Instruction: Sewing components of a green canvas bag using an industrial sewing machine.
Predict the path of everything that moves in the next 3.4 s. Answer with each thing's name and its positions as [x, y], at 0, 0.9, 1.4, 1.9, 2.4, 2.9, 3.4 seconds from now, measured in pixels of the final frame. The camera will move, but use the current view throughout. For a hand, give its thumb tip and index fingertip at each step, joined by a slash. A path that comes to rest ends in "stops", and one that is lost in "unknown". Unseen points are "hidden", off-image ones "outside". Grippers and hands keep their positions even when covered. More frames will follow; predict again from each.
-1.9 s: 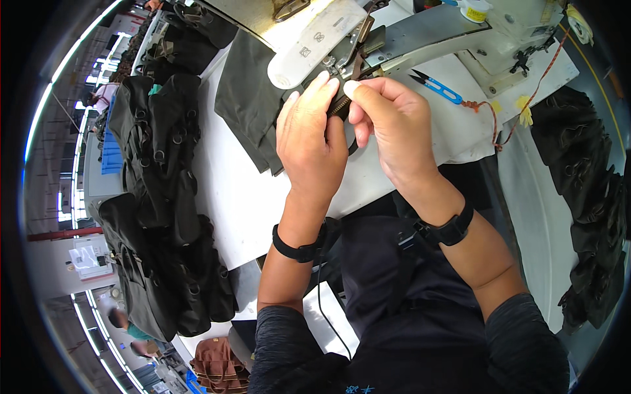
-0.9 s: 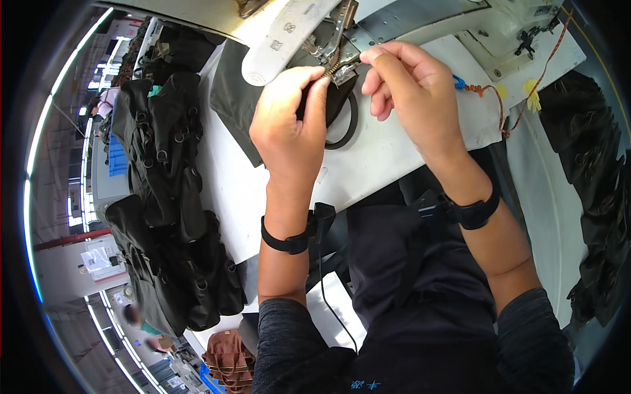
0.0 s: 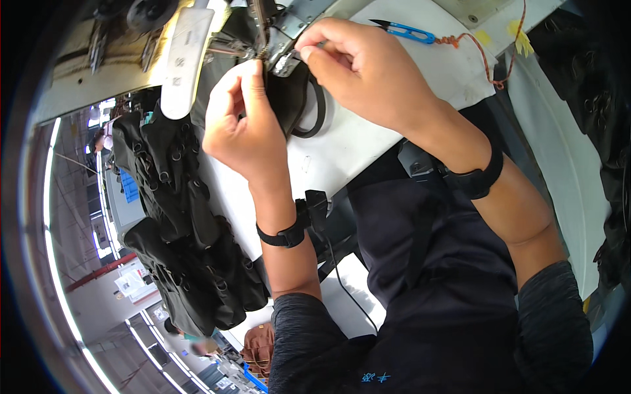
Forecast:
green canvas bag with zipper and handles: [286, 94] [219, 91] [209, 116] [206, 113] [208, 113] [207, 120] [259, 128]
left hand: [252, 66]/[248, 65] [265, 81]/[265, 71] [279, 85]/[271, 71] [271, 83]/[267, 69] [271, 81]/[266, 69] [268, 77]/[265, 66] [246, 67]/[250, 49]
right hand: [310, 55]/[312, 54] [302, 56]/[303, 61] [265, 31]/[273, 42] [264, 29]/[274, 42] [265, 30]/[277, 43] [265, 30]/[279, 41] [266, 34]/[283, 48]

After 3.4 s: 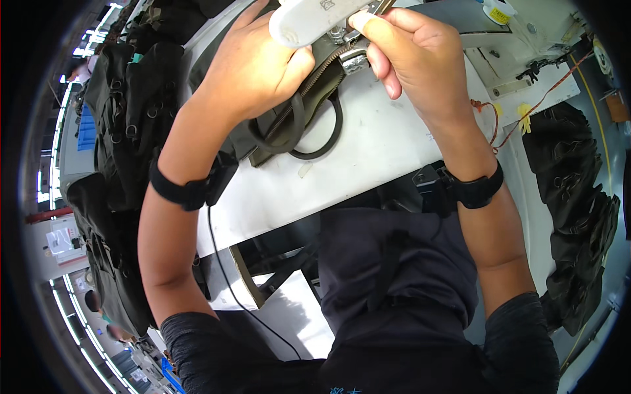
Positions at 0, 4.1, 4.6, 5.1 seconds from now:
green canvas bag with zipper and handles: [281, 113] [322, 176] [325, 173] [330, 178]
left hand: [303, 43]/[313, 28] outside [302, 51]/[307, 28] [300, 64]/[298, 46]

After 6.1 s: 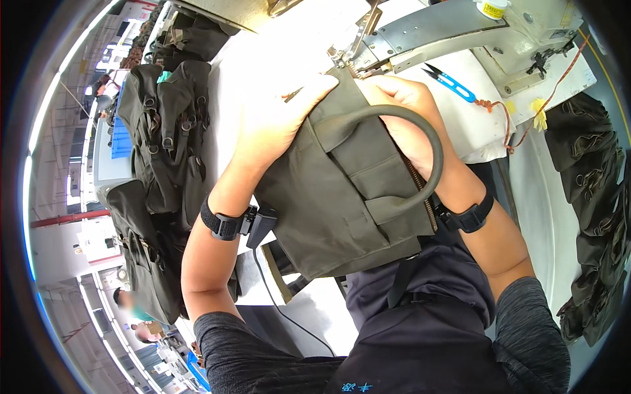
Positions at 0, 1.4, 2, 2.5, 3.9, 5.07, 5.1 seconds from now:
green canvas bag with zipper and handles: [340, 182] [340, 178] [332, 168] [342, 177] [330, 192] [357, 158] [354, 163]
left hand: [324, 89]/[314, 73] [336, 90]/[326, 32] [325, 66]/[316, 42] [282, 149]/[274, 113] [391, 208]/[394, 214] [358, 184]/[344, 151] [366, 185]/[350, 148]
right hand: [359, 88]/[376, 113] [376, 113]/[358, 105] [367, 95]/[356, 85] [413, 141]/[412, 166] [400, 190]/[400, 210] [405, 187]/[404, 212] [407, 187]/[406, 213]

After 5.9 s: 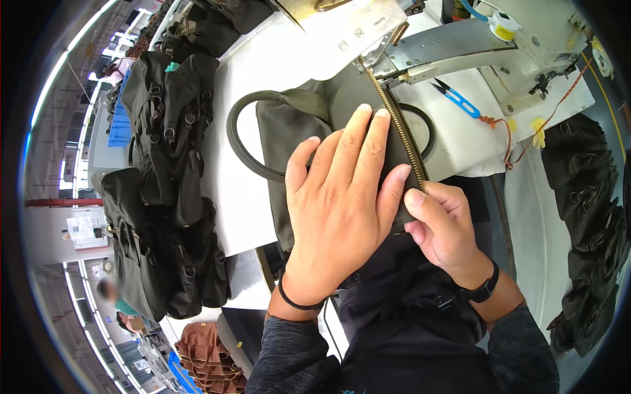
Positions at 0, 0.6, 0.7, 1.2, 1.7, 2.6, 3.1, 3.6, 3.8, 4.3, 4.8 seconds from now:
green canvas bag with zipper and handles: [330, 133] [313, 124] [312, 125] [306, 118] [292, 107] [294, 108] [289, 98] [284, 88] stops
left hand: [392, 167]/[382, 117] [379, 123]/[369, 86] [377, 123]/[366, 85] [375, 121]/[364, 90] [360, 114]/[365, 89] [373, 120]/[359, 89] [358, 110]/[361, 98] [355, 104]/[356, 92] [354, 99]/[357, 87] [350, 85]/[354, 75] [347, 80]/[350, 72]
right hand: [410, 192]/[411, 224] [399, 148]/[407, 183] [396, 147]/[405, 183] [388, 144]/[402, 180] [384, 115]/[386, 145] [382, 85]/[372, 110] [378, 94]/[370, 116] [375, 84]/[368, 104] [377, 81]/[362, 100] [397, 54]/[390, 70] [379, 52]/[382, 71]

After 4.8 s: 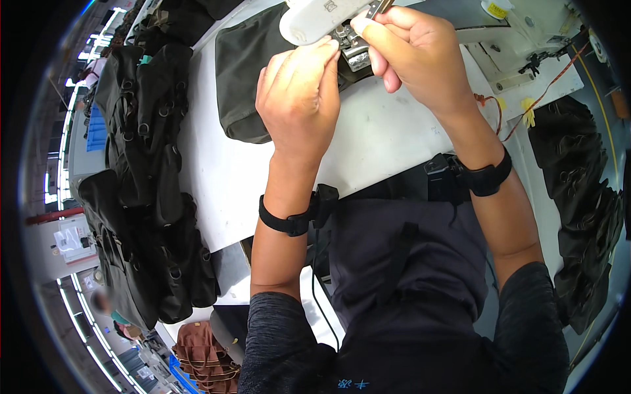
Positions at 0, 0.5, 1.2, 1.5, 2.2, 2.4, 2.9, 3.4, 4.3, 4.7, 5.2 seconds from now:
green canvas bag with zipper and handles: [256, 69] [257, 68] [292, 103] [315, 148] [327, 157] [329, 163] [337, 166] [327, 167] [331, 157] [342, 154] [339, 142]
left hand: [329, 55]/[332, 47] [330, 51]/[333, 42] [321, 36]/[319, 37] [323, 60]/[313, 69] [340, 66]/[332, 62] [340, 71]/[332, 64] [358, 70]/[344, 55] [349, 72]/[340, 37] [345, 73]/[328, 51] [350, 76]/[341, 34] [339, 62]/[333, 20]
right hand: [366, 24]/[368, 44] [366, 23]/[373, 45] [368, 23]/[375, 51] [362, 20]/[372, 48] [379, 79]/[357, 75] [379, 77]/[358, 70] [386, 73]/[366, 66] [379, 75]/[361, 68] [382, 68]/[359, 62] [383, 54]/[392, 44] [388, 41]/[386, 32]

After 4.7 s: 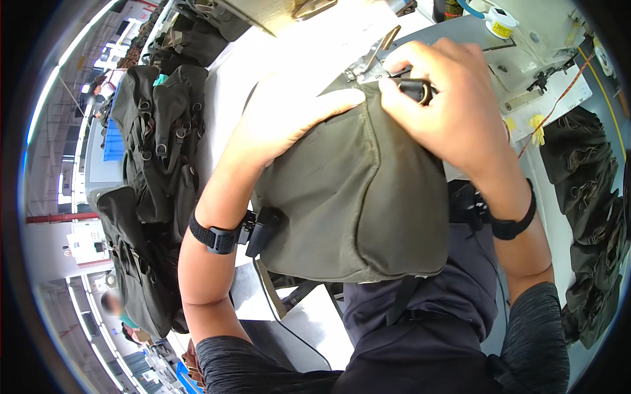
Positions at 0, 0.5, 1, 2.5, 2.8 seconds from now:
green canvas bag with zipper and handles: [350, 187] [348, 175] [339, 168] [273, 121] [276, 119]
left hand: [358, 110]/[347, 67] [347, 95]/[339, 52] [329, 79]/[325, 39] [345, 155]/[345, 95] [354, 141]/[355, 90]
right hand: [388, 87]/[397, 76] [393, 73]/[391, 62] [381, 70]/[396, 70] [371, 115]/[360, 128] [385, 111]/[374, 128]

